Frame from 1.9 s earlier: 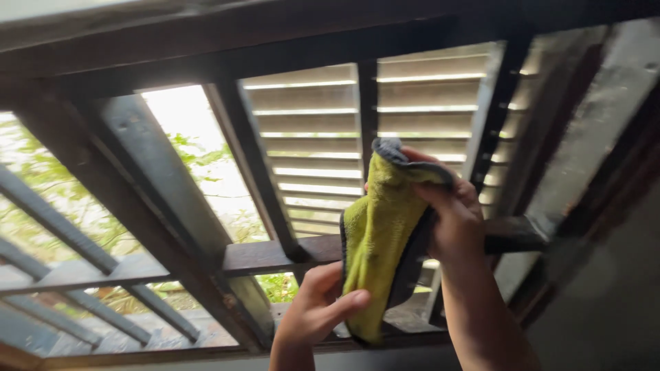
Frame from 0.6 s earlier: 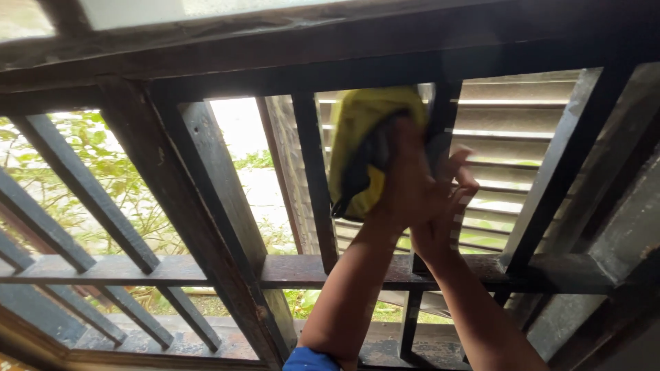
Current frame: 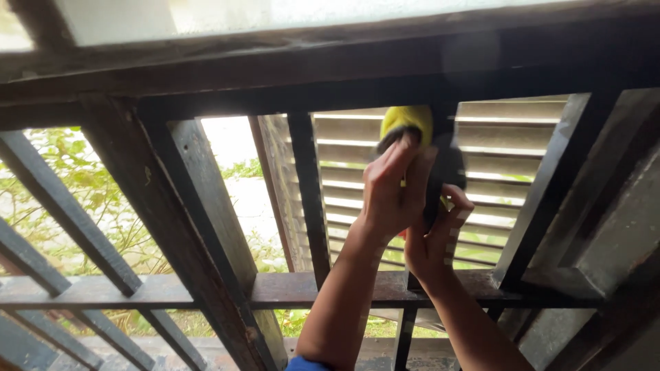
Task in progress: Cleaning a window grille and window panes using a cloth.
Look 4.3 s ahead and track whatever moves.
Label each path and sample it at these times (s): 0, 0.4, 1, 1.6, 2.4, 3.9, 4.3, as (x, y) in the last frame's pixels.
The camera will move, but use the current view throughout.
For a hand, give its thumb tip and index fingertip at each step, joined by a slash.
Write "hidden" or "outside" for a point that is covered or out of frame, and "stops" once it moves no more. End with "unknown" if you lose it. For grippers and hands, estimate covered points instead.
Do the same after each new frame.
yellow-green cleaning cloth with gray backing: (416, 144) (407, 148) (379, 135) (359, 148) (291, 169) (279, 184) (292, 164)
left hand: (427, 153)/(426, 140) (429, 188)/(440, 168) (378, 162)/(392, 145) (372, 178)/(365, 150) (312, 166)/(306, 153) (303, 180)/(284, 170) (318, 180)/(322, 152)
right hand: (417, 208)/(447, 188) (405, 208)/(451, 184) (410, 197)/(432, 178) (410, 201)/(430, 182) stops

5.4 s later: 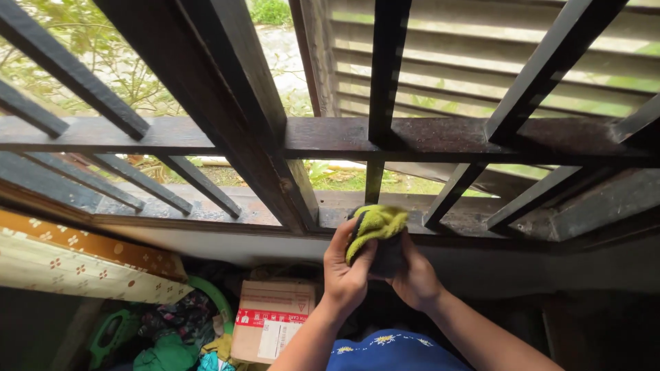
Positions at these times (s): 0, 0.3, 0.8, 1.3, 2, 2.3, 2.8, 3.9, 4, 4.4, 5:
yellow-green cleaning cloth with gray backing: (377, 235) (382, 255) (365, 258) (398, 259) (362, 266) (330, 212) (323, 239) (309, 235) (309, 231) (290, 200) (306, 235)
left hand: (373, 241)/(371, 219) (358, 250)/(364, 238) (311, 242)/(320, 228) (364, 278)/(352, 254) (346, 263)/(348, 264) (290, 240)/(285, 232) (290, 261)/(287, 257) (293, 265)/(289, 261) stops
right hand: (406, 233)/(375, 227) (420, 237)/(389, 235) (411, 262)/(396, 237) (428, 264)/(401, 243) (363, 285)/(374, 253) (333, 217)/(341, 196) (327, 239)/(325, 229) (312, 243)/(307, 225) (315, 241)/(310, 221) (291, 210)/(294, 182) (315, 240)/(307, 214)

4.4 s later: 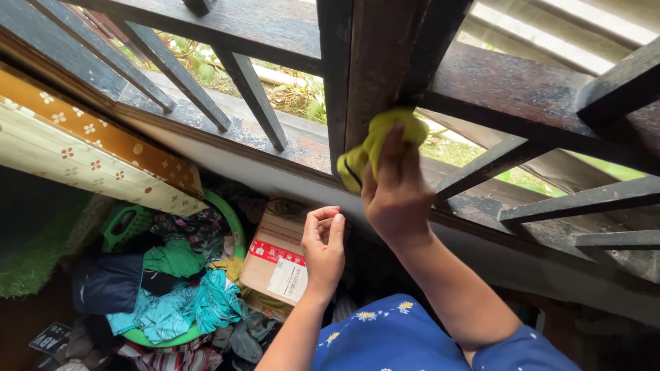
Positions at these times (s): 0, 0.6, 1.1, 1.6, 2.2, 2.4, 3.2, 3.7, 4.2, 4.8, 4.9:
yellow-green cleaning cloth with gray backing: (379, 146) (372, 192) (364, 200) (388, 145) (382, 158) (389, 184) (414, 203) (430, 211) (444, 220) (442, 207) (439, 219)
left hand: (341, 217)/(338, 212) (339, 218)/(336, 214) (342, 221)/(338, 217) (342, 222)/(338, 217) (346, 220)/(342, 215) (351, 219)/(346, 216) (384, 220)/(383, 211) (394, 225)/(397, 202) (394, 219)/(398, 195) stops
right hand: (372, 160)/(396, 126) (379, 201)/(385, 169) (367, 216)/(364, 194) (393, 161)/(395, 139) (386, 161)/(389, 149) (389, 197)/(393, 174) (426, 227)/(416, 208) (439, 202)/(435, 194) (443, 238)/(437, 215) (435, 217)/(428, 203) (432, 232)/(424, 211)

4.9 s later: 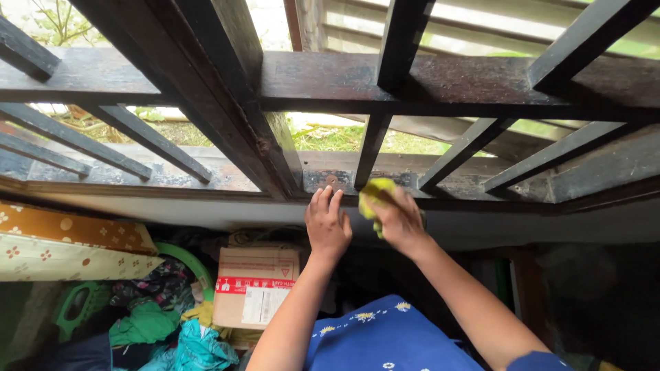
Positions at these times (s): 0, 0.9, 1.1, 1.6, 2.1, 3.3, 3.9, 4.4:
yellow-green cleaning cloth with gray backing: (378, 200) (355, 198) (372, 204) (362, 203) (384, 189) (377, 196) (401, 186) (380, 151)
left hand: (344, 212)/(339, 190) (335, 208)/(338, 191) (334, 209)/(337, 191) (334, 205)/(337, 194) (336, 207)/(336, 193) (334, 204)/(336, 198) (347, 192)/(349, 183) (334, 191)/(340, 188)
right hand: (377, 214)/(364, 197) (354, 204)/(348, 185) (383, 206)/(365, 191) (366, 206)/(351, 188) (387, 158)/(384, 145) (359, 188)/(363, 173) (397, 195)/(409, 177) (354, 139)/(371, 132)

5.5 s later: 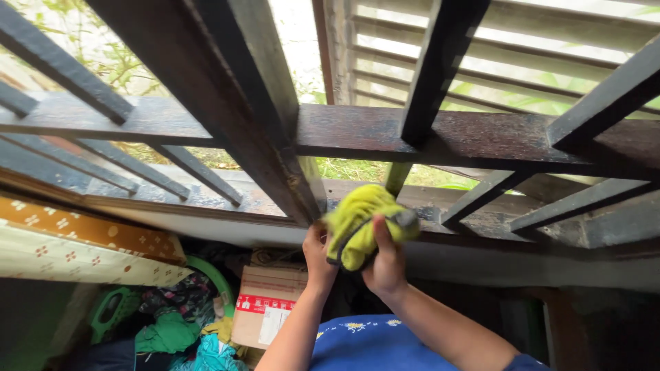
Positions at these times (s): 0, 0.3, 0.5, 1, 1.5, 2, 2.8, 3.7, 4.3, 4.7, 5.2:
yellow-green cleaning cloth with gray backing: (363, 225) (341, 174) (341, 176) (344, 173) (447, 202) (443, 183) (452, 191) (500, 178) (460, 213) (482, 204) (499, 194)
left hand: (334, 222)/(336, 221) (328, 230)/(329, 229) (328, 231)/(330, 231) (333, 237)/(334, 237) (339, 243)/(340, 243) (348, 248)/(350, 248) (400, 242)/(400, 242) (391, 246)/(392, 247) (384, 234)/(382, 233) (404, 213)/(385, 193) (400, 206)/(385, 199)
right hand: (382, 220)/(373, 210) (354, 167)/(358, 159) (369, 175)/(370, 164) (344, 176)/(343, 161) (460, 229)/(459, 191) (454, 189)/(458, 178) (439, 210)/(449, 179) (486, 153)/(521, 139) (449, 198)/(459, 196) (461, 190)/(487, 184) (479, 178)/(520, 172)

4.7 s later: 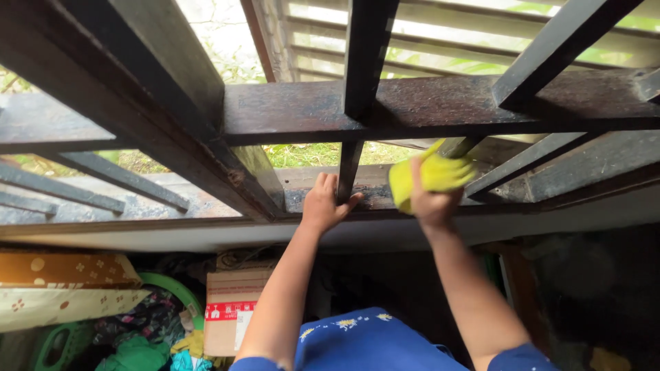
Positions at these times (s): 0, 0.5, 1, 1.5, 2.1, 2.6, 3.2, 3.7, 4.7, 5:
yellow-green cleaning cloth with gray backing: (431, 176) (445, 164) (413, 202) (433, 201) (432, 208) (387, 202) (426, 206) (344, 208) (406, 208) (511, 203)
left hand: (360, 195)/(338, 178) (354, 189)/(339, 184) (353, 192)/(343, 180) (353, 192)/(340, 186) (355, 189)/(341, 182) (354, 190)/(344, 178) (359, 192)/(350, 183) (355, 190)/(346, 186) (349, 181)/(327, 173) (343, 184)/(325, 179)
right hand: (410, 165)/(433, 156) (426, 151)/(462, 141) (408, 207)/(413, 194) (409, 211)/(421, 192) (421, 208)/(417, 200) (388, 195)/(394, 185) (418, 213)/(417, 213) (311, 229)/(302, 219) (404, 212)/(395, 205) (502, 203)/(499, 200)

